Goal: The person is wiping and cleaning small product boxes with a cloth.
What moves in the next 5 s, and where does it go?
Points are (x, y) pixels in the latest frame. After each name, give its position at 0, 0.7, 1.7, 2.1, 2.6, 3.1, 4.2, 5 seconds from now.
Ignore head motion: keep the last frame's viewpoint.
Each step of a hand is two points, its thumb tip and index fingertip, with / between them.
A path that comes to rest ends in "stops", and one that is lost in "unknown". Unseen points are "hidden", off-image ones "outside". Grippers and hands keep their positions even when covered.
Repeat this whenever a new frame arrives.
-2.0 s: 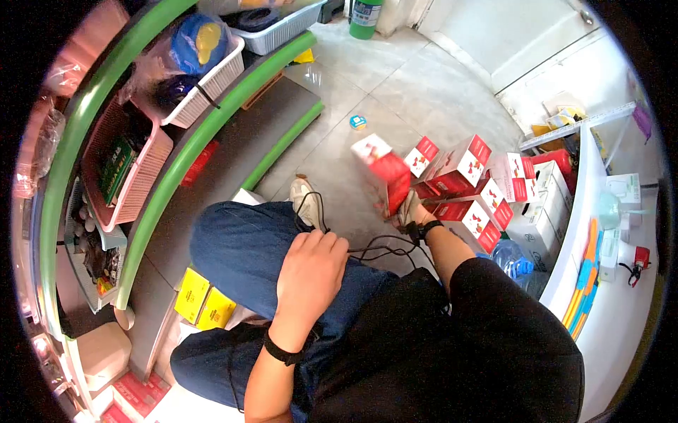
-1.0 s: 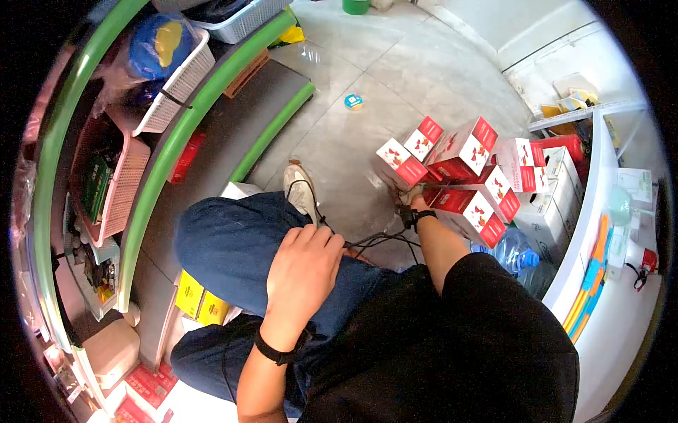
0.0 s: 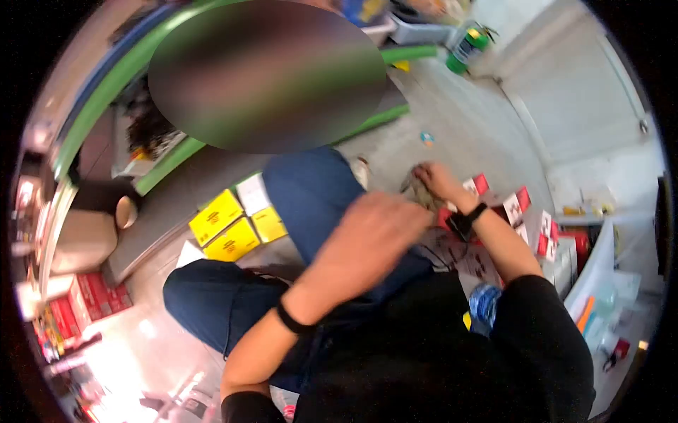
grey cleaning cloth: (422, 191) (439, 196) (533, 180) (88, 333) (315, 196) (294, 122) (272, 123) (240, 187)
red and white goblet glassware box: (278, 105) (278, 105) (278, 105) (278, 105) (278, 105) (276, 107) (260, 115) (199, 216)
left hand: (398, 249)/(423, 216) (346, 219)/(344, 202) (345, 226)/(358, 206) (190, 229)/(233, 209) (125, 264)/(132, 254) (220, 237)/(217, 230) (217, 212)/(215, 212) (160, 249)/(179, 221)
right hand: (415, 173)/(417, 174) (440, 174)/(442, 178) (518, 154)/(527, 152) (55, 311)/(56, 265) (313, 206)/(319, 194) (277, 111)/(283, 120) (260, 106)/(260, 117) (203, 193)/(210, 173)

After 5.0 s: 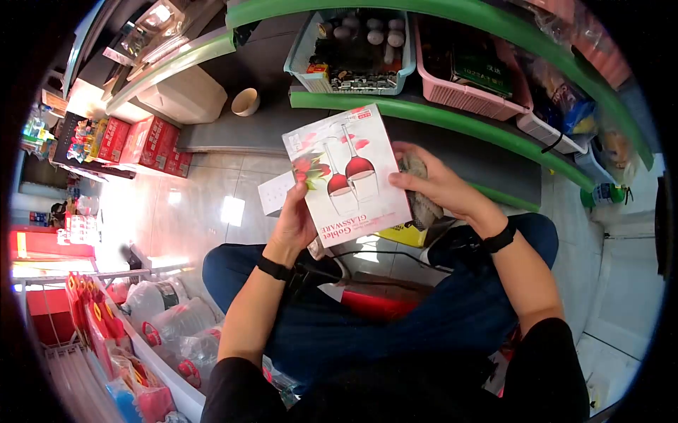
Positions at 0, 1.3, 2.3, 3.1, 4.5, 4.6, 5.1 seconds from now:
grey cleaning cloth: (420, 192) (341, 187) (372, 167) (384, 160) (373, 165) (347, 197) (369, 211)
red and white goblet glassware box: (346, 174) (384, 172) (378, 195) (367, 182) (351, 189) (358, 185) (344, 184)
left hand: (299, 179)/(327, 165) (340, 179)/(358, 181) (382, 217)/(368, 177) (349, 188)/(347, 175) (348, 190)/(341, 184) (338, 190)/(345, 189) (353, 191)/(349, 191)
right hand: (392, 173)/(393, 152) (363, 217)/(348, 193) (372, 167)/(381, 132) (394, 159)/(391, 164) (384, 170)/(375, 174) (353, 210)/(348, 187) (367, 199)/(372, 175)

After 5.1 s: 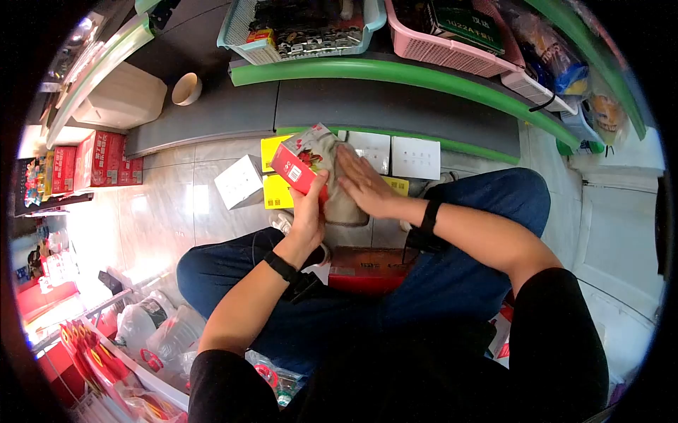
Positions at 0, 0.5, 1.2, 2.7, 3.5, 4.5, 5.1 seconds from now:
grey cleaning cloth: (343, 190) (372, 159) (357, 115) (350, 102) (383, 147) (376, 109) (342, 133)
red and white goblet glassware box: (309, 162) (314, 163) (338, 163) (332, 148) (323, 137) (325, 142) (332, 165)
left hand: (322, 172)/(316, 170) (303, 174)/(306, 166) (308, 168)/(347, 185) (338, 181)/(307, 149) (330, 167)/(300, 119) (335, 171)/(304, 139) (346, 188)/(319, 155)
right hand: (339, 177)/(340, 148) (377, 155)/(372, 145) (360, 125)/(367, 120) (357, 125)/(355, 102) (381, 128)/(375, 130) (390, 98)/(371, 88) (349, 148)/(349, 118)

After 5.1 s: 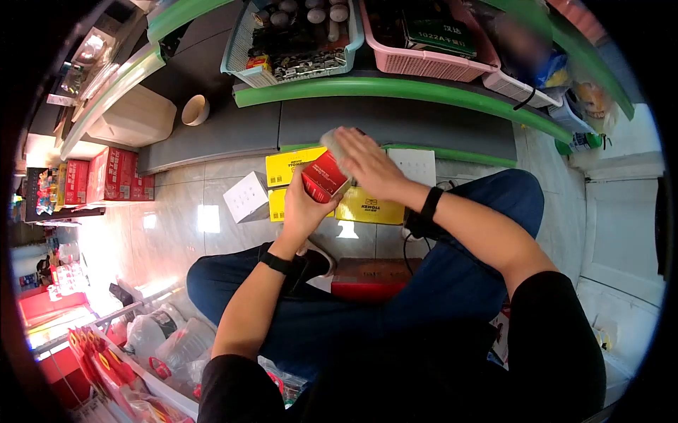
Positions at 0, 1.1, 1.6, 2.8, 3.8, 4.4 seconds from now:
grey cleaning cloth: (335, 146) (354, 147) (358, 144) (313, 167) (308, 187) (312, 187)
red and white goblet glassware box: (327, 176) (330, 172) (330, 183) (337, 160) stops
left hand: (341, 196)/(315, 167) (339, 196)/(313, 169) (283, 174)/(303, 174) (333, 195)/(311, 166) stops
right hand: (342, 159)/(341, 132) (358, 146)/(355, 138) (364, 129)/(366, 126) (319, 167)/(310, 139) (321, 191)/(317, 178) (319, 195)/(318, 173)

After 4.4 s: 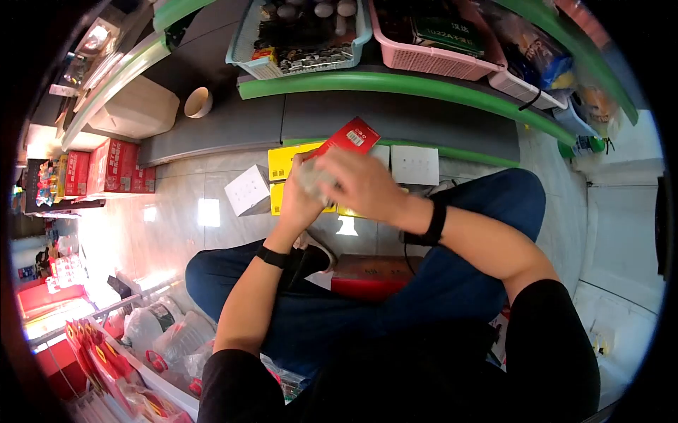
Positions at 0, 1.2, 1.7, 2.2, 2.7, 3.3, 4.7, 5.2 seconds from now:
grey cleaning cloth: (316, 180) (387, 121) (360, 176) (356, 144) (342, 153) (349, 154) (355, 156) (333, 166)
red and white goblet glassware box: (343, 151) (348, 164) (326, 166) (323, 182) (320, 183) (331, 171) (324, 169) (336, 160)
left hand: (335, 188)/(318, 161) (332, 195)/(335, 157) (355, 195)/(345, 155) (320, 175)/(267, 162) (327, 228)/(288, 182) (339, 205)/(294, 147) (348, 200)/(288, 143) (342, 194)/(291, 147)
right hand: (323, 189)/(323, 166) (391, 112)/(400, 113) (355, 154)/(349, 157) (367, 128)/(357, 132) (344, 157)/(343, 141) (343, 151)/(353, 158) (355, 137)/(341, 138) (323, 187)/(315, 163)

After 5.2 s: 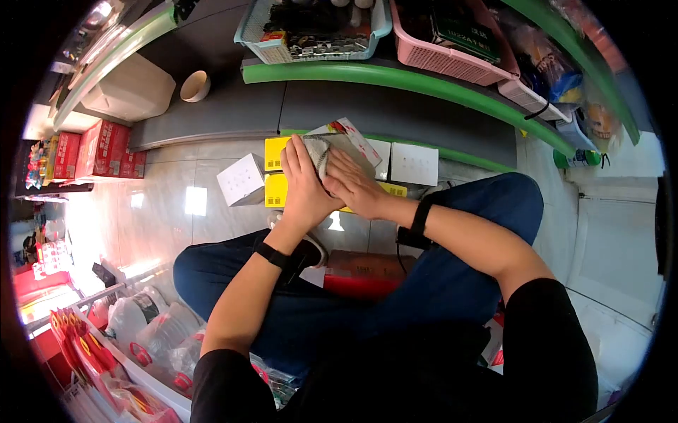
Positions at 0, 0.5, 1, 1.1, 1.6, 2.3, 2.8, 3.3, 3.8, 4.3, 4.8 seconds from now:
grey cleaning cloth: (337, 159) (365, 151) (339, 146) (338, 140) (366, 150) (365, 158) (383, 135) (372, 183) (368, 198) (363, 251) (353, 157)
red and white goblet glassware box: (341, 153) (329, 159) (335, 157) (333, 164) (329, 159) (325, 166) (341, 166) (317, 167) (309, 150) (329, 192) (312, 148)
left hand: (344, 189)/(295, 137) (342, 195)/(291, 138) (342, 196)/(294, 140) (343, 199)/(294, 140) (342, 196)/(293, 138) (307, 156)/(291, 154) (329, 181)/(307, 154) (289, 164)/(279, 148) (249, 151)/(275, 137) (288, 208)/(293, 138) (280, 154)/(284, 144)
right hand: (326, 181)/(318, 155) (349, 166)/(348, 152) (310, 165)/(300, 141) (315, 147)/(311, 128) (346, 161)/(349, 144) (354, 155)/(359, 133) (386, 115)/(364, 124) (357, 143)/(336, 153) (350, 143)/(333, 158) (358, 182)/(341, 195) (348, 153)/(357, 141)

